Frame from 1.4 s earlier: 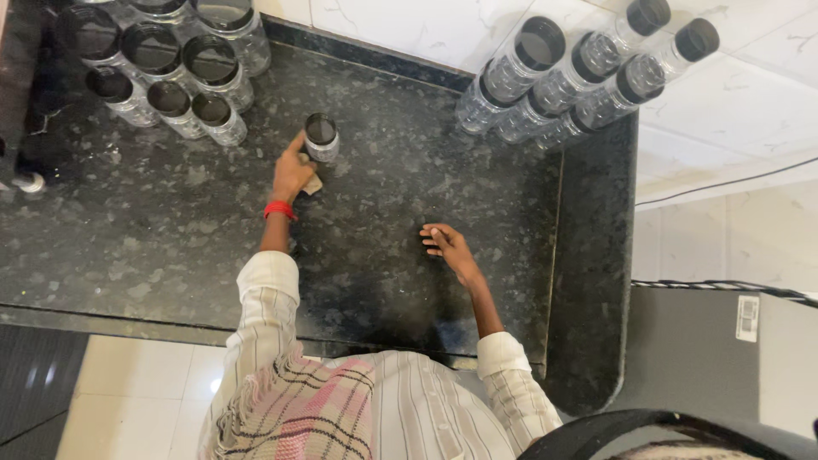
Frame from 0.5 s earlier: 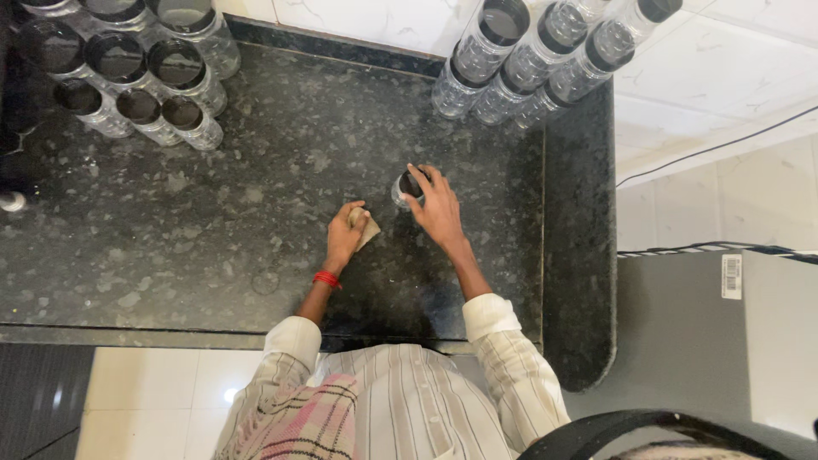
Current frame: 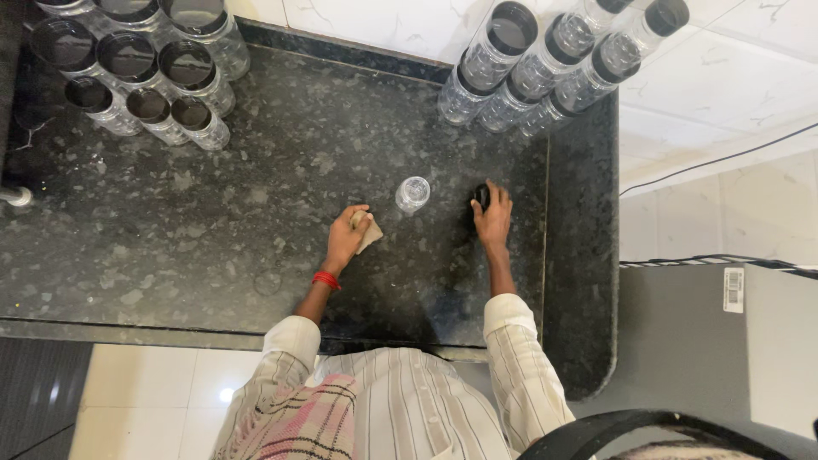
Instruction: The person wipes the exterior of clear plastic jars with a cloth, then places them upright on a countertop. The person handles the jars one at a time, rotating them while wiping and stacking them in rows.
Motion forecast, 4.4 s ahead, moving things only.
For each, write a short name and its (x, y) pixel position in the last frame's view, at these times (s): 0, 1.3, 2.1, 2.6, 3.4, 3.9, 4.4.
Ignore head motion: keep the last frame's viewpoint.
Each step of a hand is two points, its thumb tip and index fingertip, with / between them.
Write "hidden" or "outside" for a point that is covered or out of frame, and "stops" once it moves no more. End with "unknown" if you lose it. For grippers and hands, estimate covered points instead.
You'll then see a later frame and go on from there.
small clear plastic jar: (412, 194) (469, 188) (456, 201) (461, 203) (457, 194) (450, 194) (451, 199)
beige wiping cloth: (367, 231) (431, 187) (441, 176) (454, 186) (458, 193) (453, 201) (456, 201)
left hand: (369, 216)/(365, 207) (430, 189)/(415, 172) (453, 196)/(457, 176) (456, 205)/(470, 182) (447, 210)/(464, 191) (451, 220)/(472, 200) (449, 215)/(470, 195)
right hand: (473, 201)/(490, 180) (488, 200)/(487, 200) (468, 205)/(457, 202) (475, 205)/(463, 205) (482, 204)/(466, 207) (481, 206)/(465, 211) (477, 209)/(461, 213)

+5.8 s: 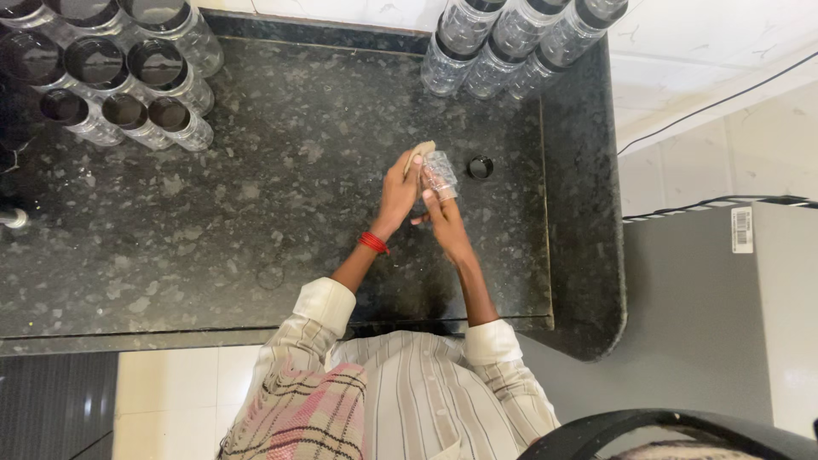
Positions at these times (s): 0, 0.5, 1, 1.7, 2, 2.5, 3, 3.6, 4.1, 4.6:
small clear plastic jar: (438, 175) (441, 178) (439, 174) (441, 176) (435, 174) (442, 181) (447, 177) (448, 185) (442, 201) (444, 204)
beige wiping cloth: (421, 153) (428, 159) (447, 189) (445, 189) (444, 186) (429, 164) (449, 187) (430, 167) (422, 189) (438, 184)
left hand: (419, 157)/(425, 147) (420, 185)/(442, 156) (434, 201)/(452, 174) (432, 200)/(454, 181) (436, 202)/(452, 176) (422, 189)/(436, 165) (437, 200)/(455, 176) (426, 187)/(440, 163) (427, 182)/(430, 176) (442, 188)/(440, 186)
right hand: (434, 189)/(427, 172) (467, 180)/(453, 177) (471, 181)/(458, 175) (469, 184)/(456, 175) (466, 182)/(454, 174) (431, 201)/(423, 189) (441, 205)/(440, 184) (440, 215)/(436, 191) (438, 213)/(434, 202) (441, 213)/(438, 216)

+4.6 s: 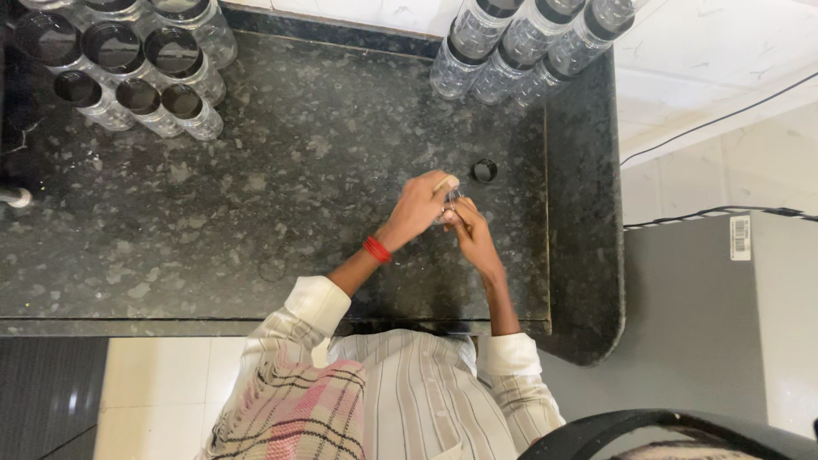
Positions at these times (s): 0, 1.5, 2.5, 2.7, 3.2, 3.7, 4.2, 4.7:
left hand: (449, 188)/(447, 186) (439, 195)/(442, 194) (443, 212)/(448, 196) (439, 197)/(441, 186) (444, 208)/(447, 197) (447, 191)/(450, 181) (447, 179)/(446, 179) (440, 188)/(436, 188)

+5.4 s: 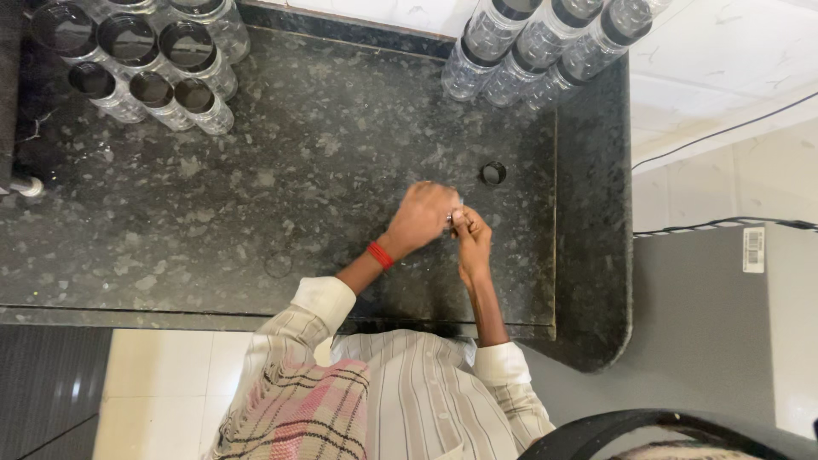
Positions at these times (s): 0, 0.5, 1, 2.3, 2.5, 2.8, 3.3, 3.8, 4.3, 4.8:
small clear plastic jar: (455, 208) (444, 199) (458, 197) (461, 197) (456, 191) (450, 190) (454, 192) (465, 200) (454, 204) (447, 204)
beige wiping cloth: hidden (418, 203) (439, 193) (466, 197) (470, 198) (471, 202) (471, 210) (451, 203) (435, 197) (458, 192)
left hand: (451, 206)/(449, 194) (423, 170)/(436, 191) (437, 188)/(438, 174) (456, 200)/(468, 182) (459, 213)/(474, 191) (463, 220)/(475, 195) (461, 216)/(477, 197) (456, 204)/(470, 185) (421, 181)/(445, 181) (441, 186)/(464, 191)
right hand: (456, 213)/(449, 207) (460, 216)/(456, 207) (471, 208)/(459, 212) (469, 212)/(460, 217) (476, 211)/(467, 212) (474, 212)/(465, 214) (477, 212)/(465, 218) (480, 214)/(466, 217) (476, 216)/(461, 218) (471, 223)/(465, 221)

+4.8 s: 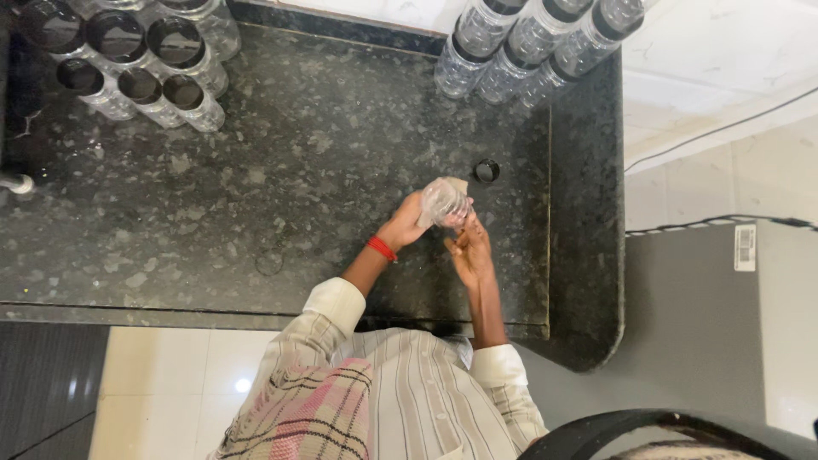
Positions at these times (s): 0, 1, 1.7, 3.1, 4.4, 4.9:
small clear plastic jar: (444, 202) (454, 217) (425, 229) (449, 206) (442, 212) (443, 215)
beige wiping cloth: (454, 189) (460, 205) (446, 209) (430, 194) (418, 182) (442, 188)
left hand: (437, 184)/(460, 189) (452, 215)/(466, 200) (447, 195)/(449, 211) (425, 203)/(433, 196) (420, 173)/(425, 165) (442, 187)/(446, 188)
right hand: (468, 220)/(461, 218) (455, 217)/(445, 218) (446, 232)/(437, 230) (480, 210)/(468, 209) (466, 211)/(454, 215) (457, 214)/(446, 214)

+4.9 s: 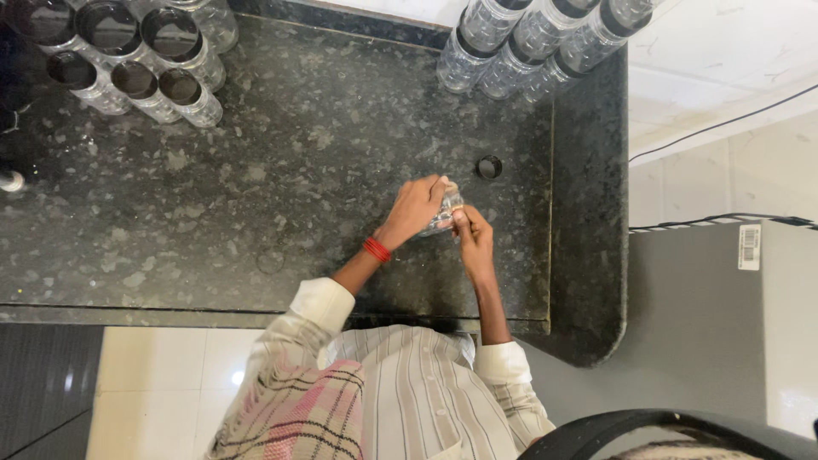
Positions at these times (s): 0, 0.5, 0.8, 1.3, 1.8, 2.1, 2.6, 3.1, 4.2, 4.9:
small clear plastic jar: (444, 212) (437, 224) (453, 216) (428, 227) (454, 218) (440, 224) (421, 235) (447, 197) (428, 218) (442, 197)
beige wiping cloth: (442, 185) (451, 198) (457, 197) (455, 201) (454, 204) (445, 207) (431, 210) (419, 213) (426, 195) (419, 219)
left hand: (442, 184)/(446, 185) (449, 185)/(451, 196) (450, 212)/(456, 197) (444, 194)/(443, 215) (453, 221)/(456, 207) (453, 201)/(445, 201) (438, 205)/(436, 227) (412, 187)/(437, 210) (435, 179)/(443, 203) (406, 190)/(429, 210)
right hand: (457, 212)/(446, 211) (459, 220)/(449, 219) (462, 216)/(451, 214) (451, 231)/(442, 223) (446, 227)/(440, 217) (436, 234)/(432, 225) (439, 245)/(432, 239) (460, 217)/(453, 211) (443, 229)/(439, 224) (442, 222)/(441, 211)

